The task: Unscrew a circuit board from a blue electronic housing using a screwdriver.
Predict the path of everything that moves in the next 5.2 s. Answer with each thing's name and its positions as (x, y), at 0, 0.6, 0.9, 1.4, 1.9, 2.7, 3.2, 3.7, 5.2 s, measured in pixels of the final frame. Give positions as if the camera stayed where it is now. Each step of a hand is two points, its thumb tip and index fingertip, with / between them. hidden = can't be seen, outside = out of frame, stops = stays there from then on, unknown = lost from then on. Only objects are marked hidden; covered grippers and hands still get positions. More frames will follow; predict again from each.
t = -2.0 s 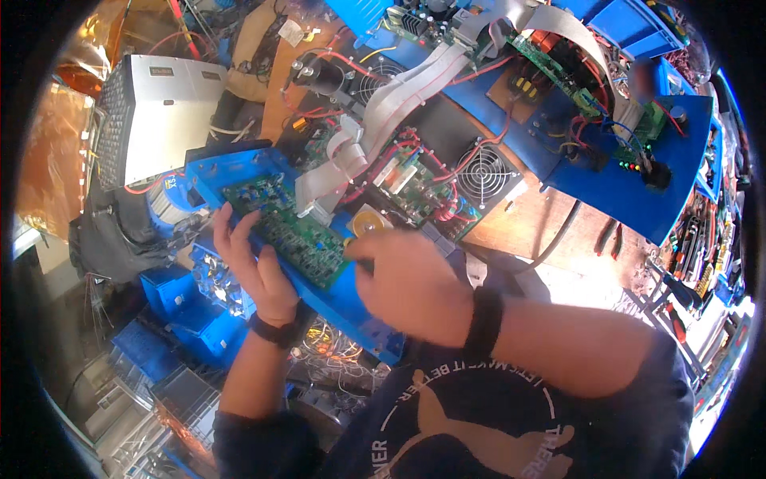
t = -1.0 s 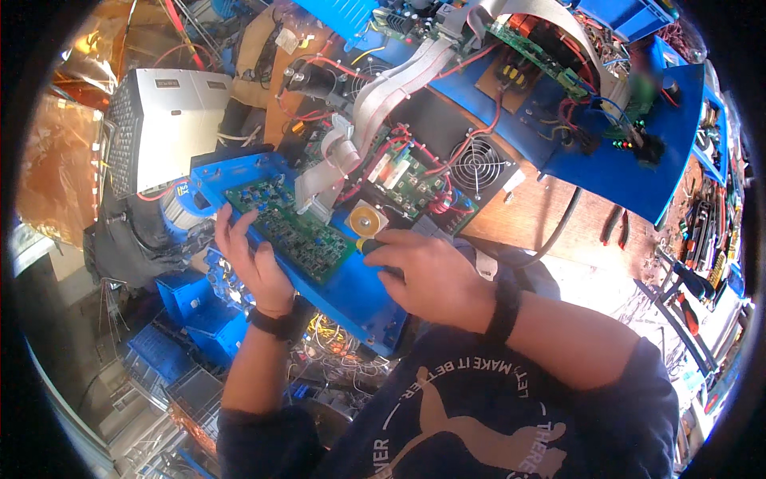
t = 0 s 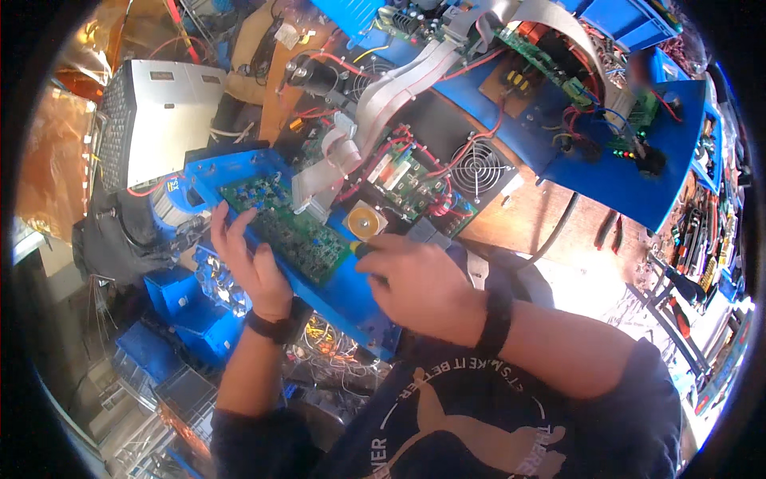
green and yellow handled screwdriver: (360, 249) (360, 240) (349, 263) (355, 243) (359, 259) (653, 239) (634, 217) (632, 216) hidden
red-handled pliers: (610, 228) (610, 228) (610, 228) (610, 228) (610, 228) (610, 228) (610, 228) (617, 208) hidden
blue housing panel with green circuit board: (297, 249) (297, 244) (293, 241) (297, 250) (301, 245) (320, 242) (314, 246) (314, 246) (316, 235)
left hand: (261, 246)/(252, 210) (265, 247)/(255, 211) (265, 245)/(255, 211) (263, 243)/(254, 209) (270, 241)/(259, 208) (236, 215)/(225, 196) (221, 267)/(211, 255) (256, 302)/(244, 290) (249, 186)/(219, 179)
right hand: (378, 288)/(372, 276) (382, 266)/(369, 257) (368, 315)/(368, 300) (373, 261)/(364, 255) (383, 307)/(381, 294) (638, 268)/(645, 245) (618, 238)/(622, 223) (609, 226)/(611, 218) (412, 208)/(424, 194)

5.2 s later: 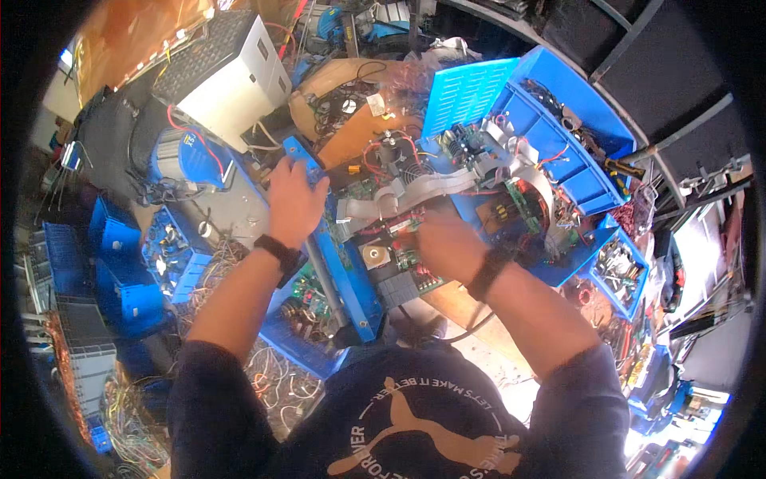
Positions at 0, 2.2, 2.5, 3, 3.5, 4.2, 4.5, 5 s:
red-handled pliers: hidden (391, 218) (393, 206) (370, 186) hidden hidden hidden (340, 201)
left hand: (321, 182)/(304, 163) (309, 183)/(308, 167) (343, 217)/(340, 204) (404, 264)/(395, 261) (416, 263)/(408, 263) (400, 273)/(394, 265) (309, 200)/(291, 189) (315, 185)/(292, 179)
right hand: (420, 251)/(427, 247) (402, 195)/(403, 194) (419, 191)/(419, 192) (382, 173)/(378, 172) (363, 180)/(358, 179) (357, 188)/(351, 187) (354, 198)/(347, 189) (350, 200)/(348, 200)

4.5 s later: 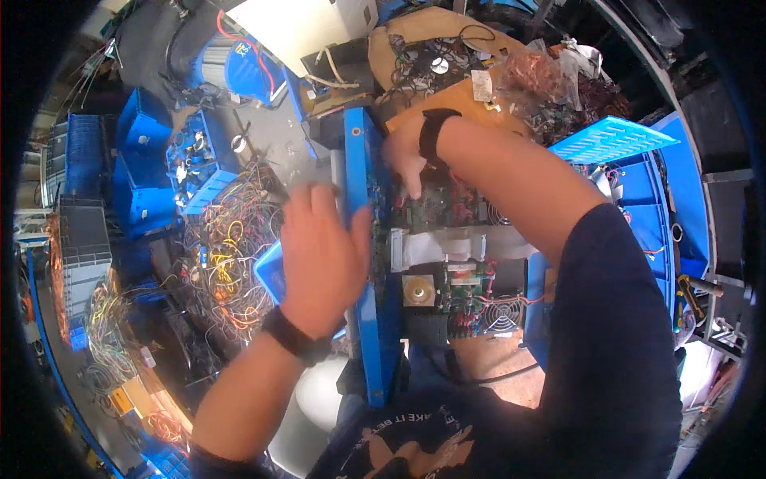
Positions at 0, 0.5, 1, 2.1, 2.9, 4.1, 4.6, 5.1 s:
red-handled pliers: hidden (396, 198) hidden hidden (396, 206) (409, 216) (420, 220) (417, 228)
left hand: (358, 213)/(335, 189) (373, 188)/(342, 164) (370, 196)/(336, 171) stops
right hand: (414, 202)/(410, 180) (409, 200)/(405, 192) (422, 213)/(412, 184) (447, 228)/(452, 221) (394, 196)/(397, 191) (427, 207)/(427, 204) (436, 221)/(440, 220) (438, 227)/(438, 224)

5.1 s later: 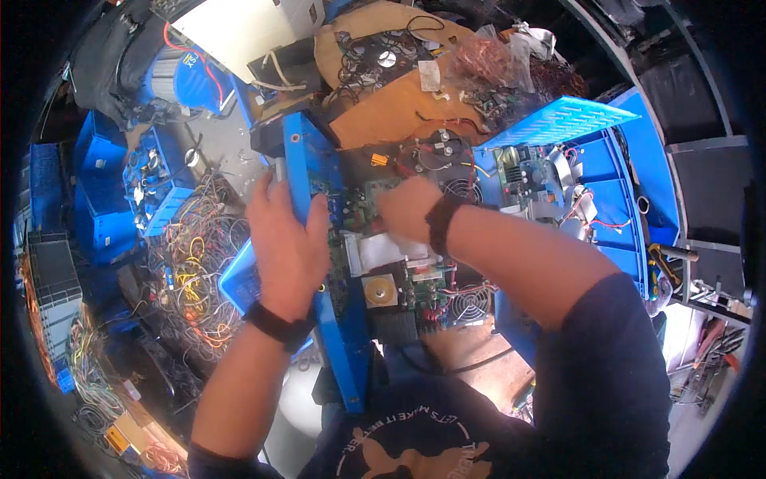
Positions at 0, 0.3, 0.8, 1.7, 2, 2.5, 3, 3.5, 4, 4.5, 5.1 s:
red-handled pliers: (375, 225) (383, 251) (397, 298) (350, 296) (352, 298) (351, 291) (350, 284) (351, 290) (355, 296) (349, 289) (368, 274)
left hand: (318, 199)/(286, 182) (315, 195)/(287, 181) (318, 180)/(299, 178) (318, 173)/(304, 172) (321, 174)/(306, 171) (320, 175)/(309, 172) (320, 175)/(307, 172) (319, 175)/(305, 171) (316, 174)/(304, 171) (316, 177)/(303, 177) (322, 178)/(304, 172)
right hand: (396, 222)/(396, 218) (409, 203)/(406, 198) (406, 335)/(404, 320) (353, 318)/(353, 307) (354, 318)/(353, 309) (350, 310)/(352, 300) (348, 302)/(349, 300) (345, 309)/(349, 312) (349, 320)/(352, 327) (341, 316)/(337, 303) (378, 306)/(375, 296)

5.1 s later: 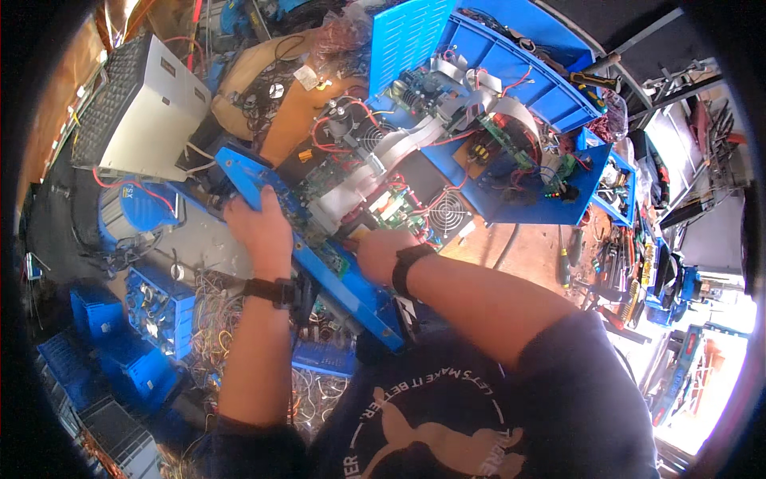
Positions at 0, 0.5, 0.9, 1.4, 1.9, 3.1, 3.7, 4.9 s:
green and yellow handled screwdriver: hidden hidden hidden hidden hidden (565, 259) (565, 259) (526, 302)
red-handled pliers: (348, 241) (351, 228) (348, 219) (347, 236) (346, 230) (590, 290) (577, 235) (586, 248)
blue housing panel with green circuit board: (309, 247) (311, 247) (311, 248) (309, 250) (310, 248) (271, 237) (260, 243) (294, 253)
left hand: (266, 188)/(255, 196) (266, 188)/(250, 194) (265, 187)/(247, 190) (264, 188)/(248, 191) (265, 187)/(249, 190) (229, 176)/(224, 182) (212, 182)/(207, 188) (245, 190)/(241, 202)
right hand: (370, 259)/(367, 257) (368, 237)/(374, 238) (370, 221)/(370, 222) (377, 261)/(346, 249) (365, 231)/(365, 227) (568, 303)/(569, 300) (572, 248)/(582, 250) (552, 324)/(539, 300)

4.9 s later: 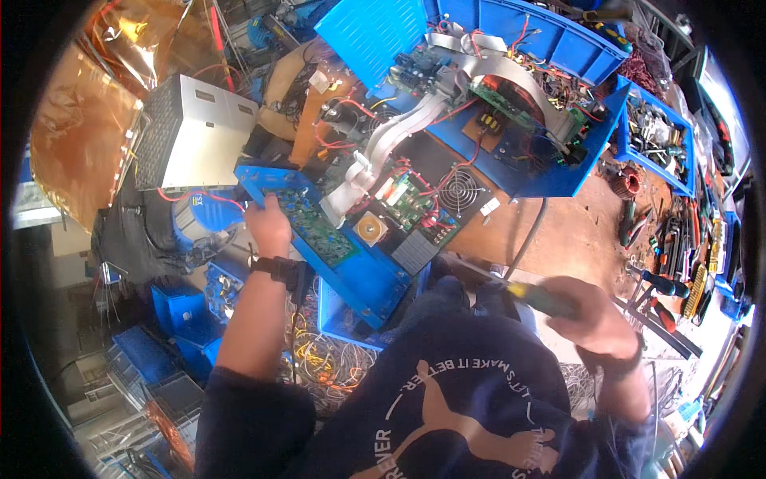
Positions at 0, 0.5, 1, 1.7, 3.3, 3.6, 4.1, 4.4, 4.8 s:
green and yellow handled screwdriver: (527, 295) (389, 257) (384, 252) (372, 265) (374, 257) (375, 254) (381, 257) (375, 256) (367, 251)
left hand: (270, 193)/(271, 203) (263, 193)/(265, 200) (254, 191)/(260, 199) stops
right hand: (556, 325)/(545, 293) (408, 276)/(405, 254) (402, 269)/(396, 249) (381, 283)/(380, 262) (383, 275)/(383, 261) (390, 262)/(387, 251) (393, 273)/(392, 254) (383, 272)/(388, 259) (377, 258)/(376, 263)

